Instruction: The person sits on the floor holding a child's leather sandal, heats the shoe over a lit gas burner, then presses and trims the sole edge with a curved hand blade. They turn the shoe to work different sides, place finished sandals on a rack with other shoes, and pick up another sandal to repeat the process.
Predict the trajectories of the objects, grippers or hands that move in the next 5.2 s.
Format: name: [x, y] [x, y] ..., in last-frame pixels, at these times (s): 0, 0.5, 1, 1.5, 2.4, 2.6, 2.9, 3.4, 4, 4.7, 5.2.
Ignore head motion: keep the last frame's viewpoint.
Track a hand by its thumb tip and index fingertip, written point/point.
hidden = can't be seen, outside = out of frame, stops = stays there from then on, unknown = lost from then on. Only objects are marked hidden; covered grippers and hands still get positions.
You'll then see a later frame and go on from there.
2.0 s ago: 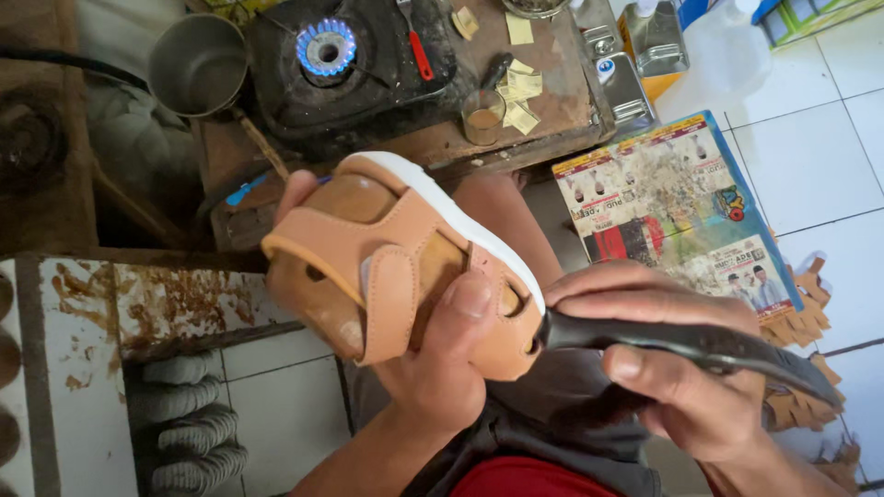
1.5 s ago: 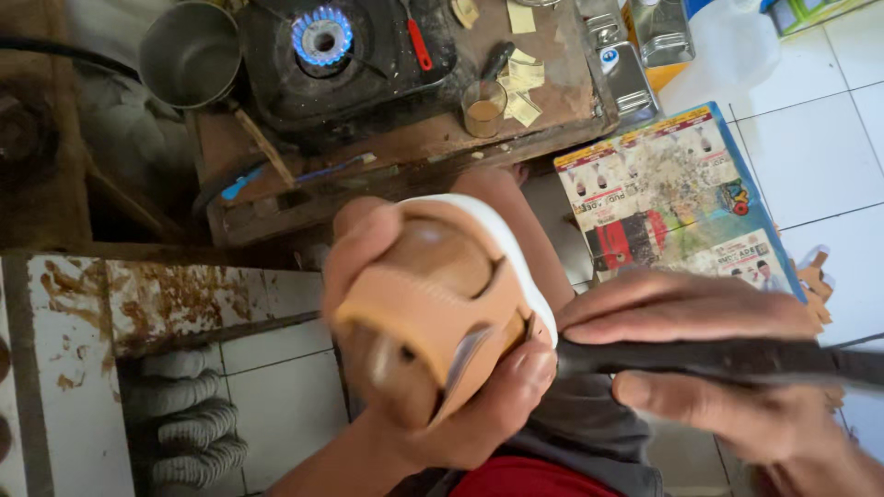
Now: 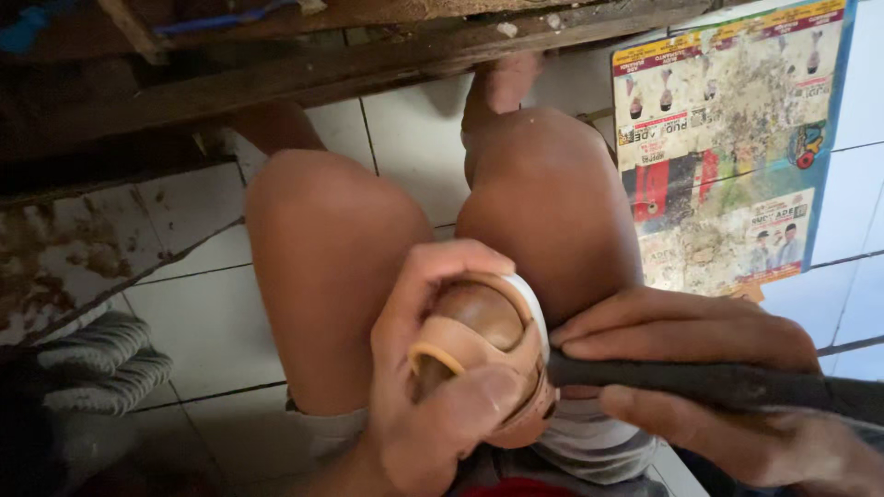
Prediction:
tan child's sandal with white sole and scalloped strap: [483, 352] [480, 345] [487, 346] [495, 353] [650, 385] [660, 406] [664, 486] outside [687, 250] [668, 349] [634, 398]
black cobbler's hammer with curved blade end: [725, 387] [713, 383] [725, 399] [731, 358] [695, 214] stops
left hand: [498, 377]/[496, 267] [508, 382]/[510, 279] [513, 368]/[498, 276] [535, 408]/[534, 302] outside/[639, 273] outside/[685, 279] outside/[765, 455] outside/[752, 478] [685, 308]/[710, 188] [710, 449]/[779, 334] outside/[641, 344]
right hand: [612, 402]/[575, 351] [611, 403]/[586, 349] [613, 403]/[591, 350] [630, 414]/[577, 353] [625, 410]/[706, 313] [612, 443]/[723, 394] outside/[648, 321] outside/[698, 398] [693, 280]/[749, 114] [660, 347]/[671, 251] [581, 381]/[681, 364]

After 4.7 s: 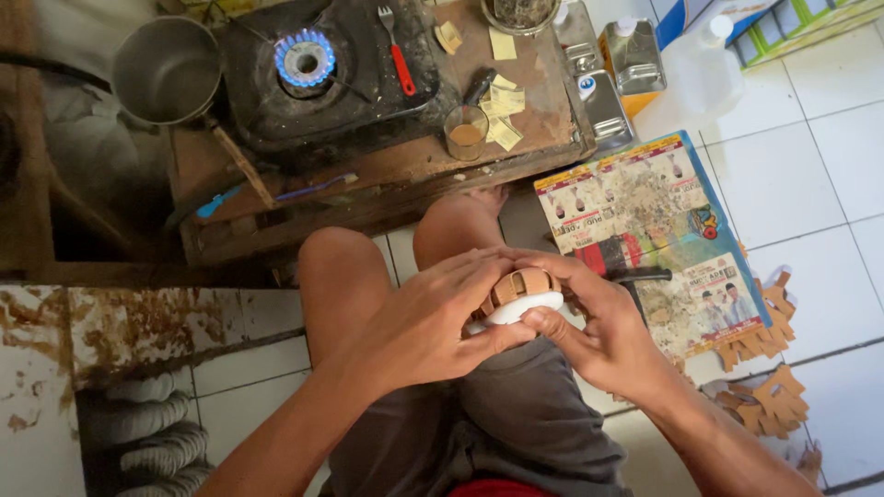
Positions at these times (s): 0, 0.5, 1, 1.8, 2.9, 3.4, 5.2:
tan child's sandal with white sole and scalloped strap: [517, 297] [529, 352] [543, 385] [709, 279] [553, 207] [474, 283] outside
left hand: [528, 329]/[524, 254] [501, 373]/[496, 291] [549, 410]/[499, 339] [514, 357]/[512, 319] [574, 290]/[478, 195] [481, 324]/[431, 216] outside
right hand: [533, 314]/[526, 259] [529, 386]/[576, 345] [555, 403]/[593, 383] [679, 296]/[733, 298] [574, 284]/[594, 246] [574, 305]/[505, 252] unknown

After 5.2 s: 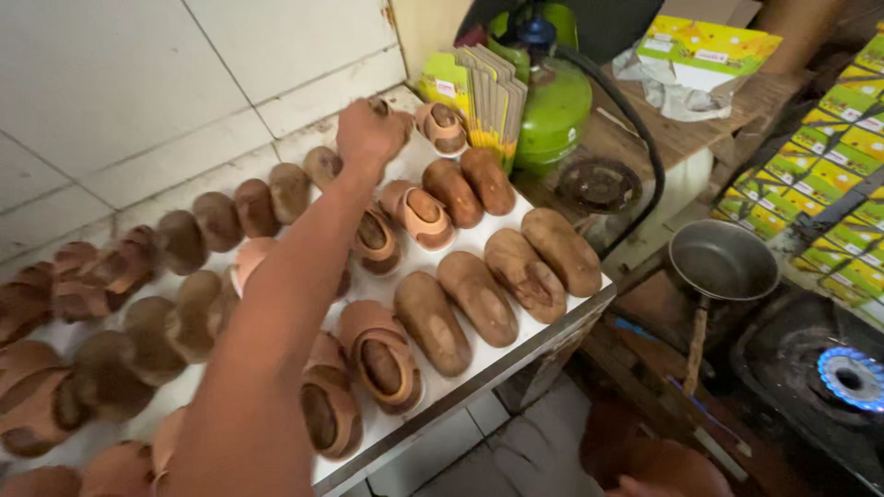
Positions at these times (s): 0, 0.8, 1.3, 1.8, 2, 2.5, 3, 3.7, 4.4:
tan child's sandal with white sole and scalloped strap: [385, 116] [377, 140] [377, 140] hidden hidden hidden hidden hidden hidden
tan child's sandal upper with perforated strap on a wooden last: [127, 262] [111, 241] [24, 208] outside outside outside outside outside outside
white rubber sole: hidden hidden hidden hidden hidden [530, 470] [529, 475] [687, 441] [881, 369]
left hand: [398, 116]/[383, 121] [174, 223]/[156, 186] [88, 196]/[19, 174] outside [604, 481]/[610, 476] outside/[537, 471] outside [680, 431]/[694, 422] [879, 389]/[873, 326]

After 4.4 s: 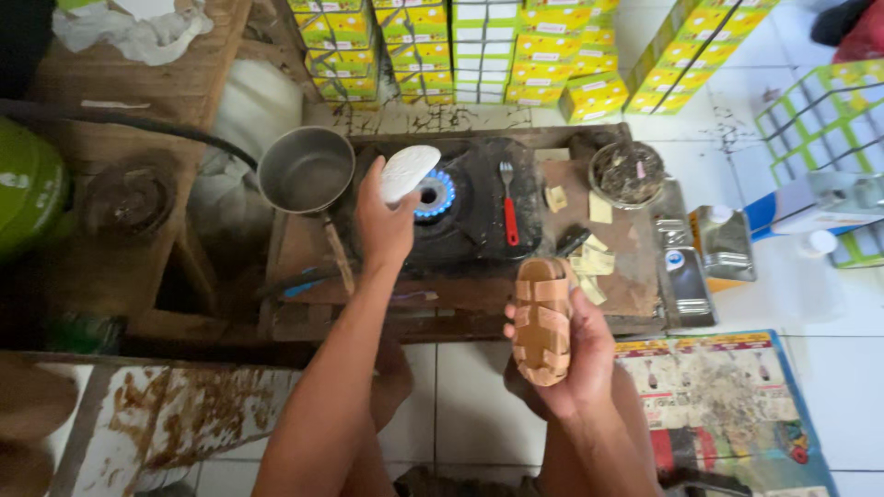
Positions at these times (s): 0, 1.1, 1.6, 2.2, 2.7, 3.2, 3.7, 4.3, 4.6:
tan child's sandal upper with perforated strap on a wooden last: [541, 322] [534, 325] [547, 298] [411, 140] [439, 172] [419, 162] [501, 267] [510, 478] [494, 494]
white rubber sole: [409, 171] [363, 186] [414, 178] [410, 346] [445, 341] [448, 325] [423, 327] [452, 460] [450, 469]
left hand: [417, 186]/[378, 146] [372, 179]/[360, 168] [417, 207]/[375, 155] [399, 313]/[414, 298] [406, 310]/[459, 303] [407, 294]/[462, 287] [379, 298]/[423, 279] [413, 446]/[446, 393] [419, 477]/[449, 420]
right hand: [580, 289]/[539, 271] [569, 293]/[531, 276] [565, 258]/[534, 249] [395, 136]/[421, 124] [424, 166]/[444, 149] [404, 161]/[424, 152] [512, 224]/[479, 234] outside/[540, 442] outside/[520, 457]

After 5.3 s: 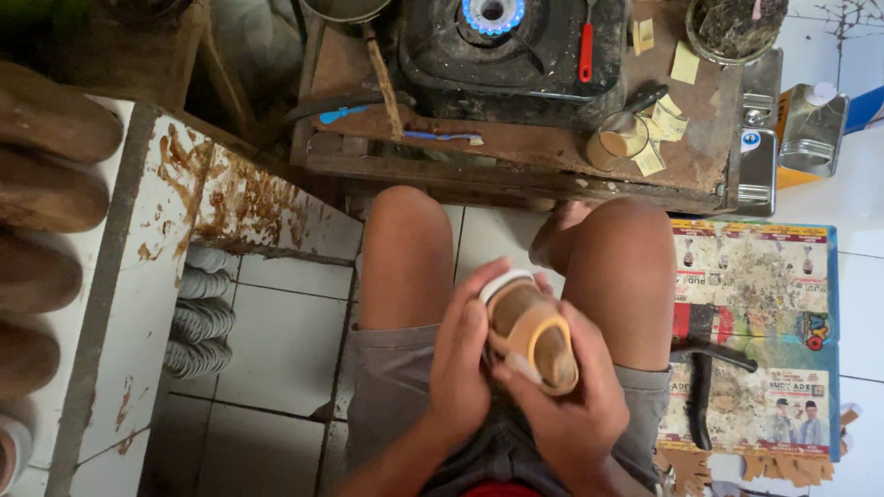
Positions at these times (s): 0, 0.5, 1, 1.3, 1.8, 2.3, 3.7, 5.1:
tan child's sandal upper with perforated strap on a wooden last: [532, 335] [516, 397] [510, 405] [515, 403] [528, 392] [547, 404] [539, 484] [527, 267]
white rubber sole: [503, 290] [493, 338] [486, 347] [490, 345] [493, 345] [507, 369] [529, 417] [543, 305]
left hand: [470, 307]/[502, 268] [446, 367]/[491, 318] [437, 375]/[481, 328] [442, 373]/[488, 326] [453, 372]/[494, 325] [473, 391]/[497, 340] [497, 430]/[525, 427] [556, 328]/[544, 254]
right hand: [500, 364]/[562, 304] [478, 422]/[557, 368] [473, 428]/[546, 375] [479, 427]/[556, 371] [495, 432]/[541, 346] [510, 439]/[577, 365] [544, 488]/[565, 423] [542, 390]/[581, 321]

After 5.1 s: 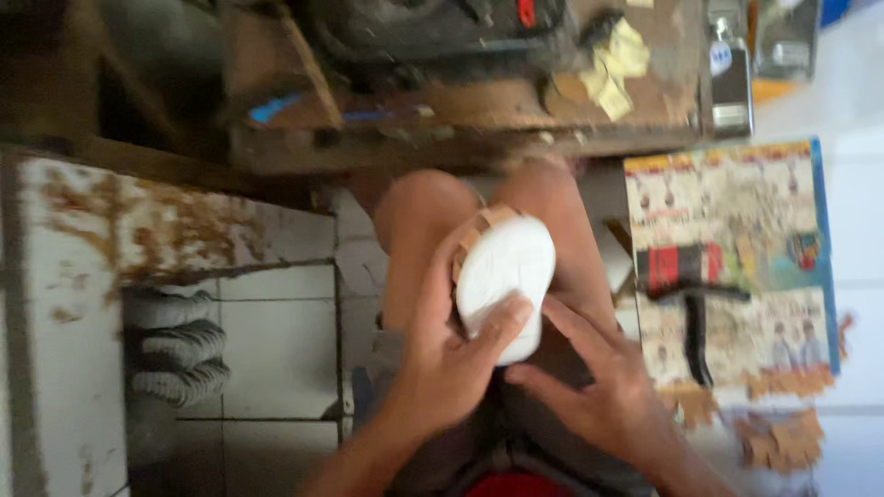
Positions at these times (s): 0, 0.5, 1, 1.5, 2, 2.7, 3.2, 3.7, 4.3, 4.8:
black cobbler's hammer with curved blade end: [695, 300] [695, 300] [695, 300] [695, 300] [695, 300] [695, 300] [705, 296] [678, 324] [668, 346] [681, 383]
tan child's sandal upper with perforated strap on a wooden last: [481, 248] [506, 214] [515, 271] [503, 377] [511, 407] [521, 373] [579, 447] [514, 355] stops
white rubber sole: [504, 287] [502, 244] [514, 303] [538, 358] [526, 359] [550, 341] [572, 379] [548, 350] stops
left hand: [520, 310]/[498, 230] [539, 254]/[514, 182] [544, 305]/[530, 260] [457, 357]/[491, 293] [504, 412]/[509, 338] [533, 402]/[518, 318] [645, 471]/[559, 420] [491, 335]/[515, 284] [485, 330]/[521, 293] [484, 326]/[520, 283]
right hand: [523, 368]/[552, 291] [556, 254]/[546, 222] [561, 304]/[547, 304] [519, 462]/[529, 349] [559, 400]/[541, 339] [590, 392]/[572, 338] [670, 305]/[703, 262] [649, 319]/[607, 312] [607, 367]/[571, 346] [619, 401]/[581, 381]

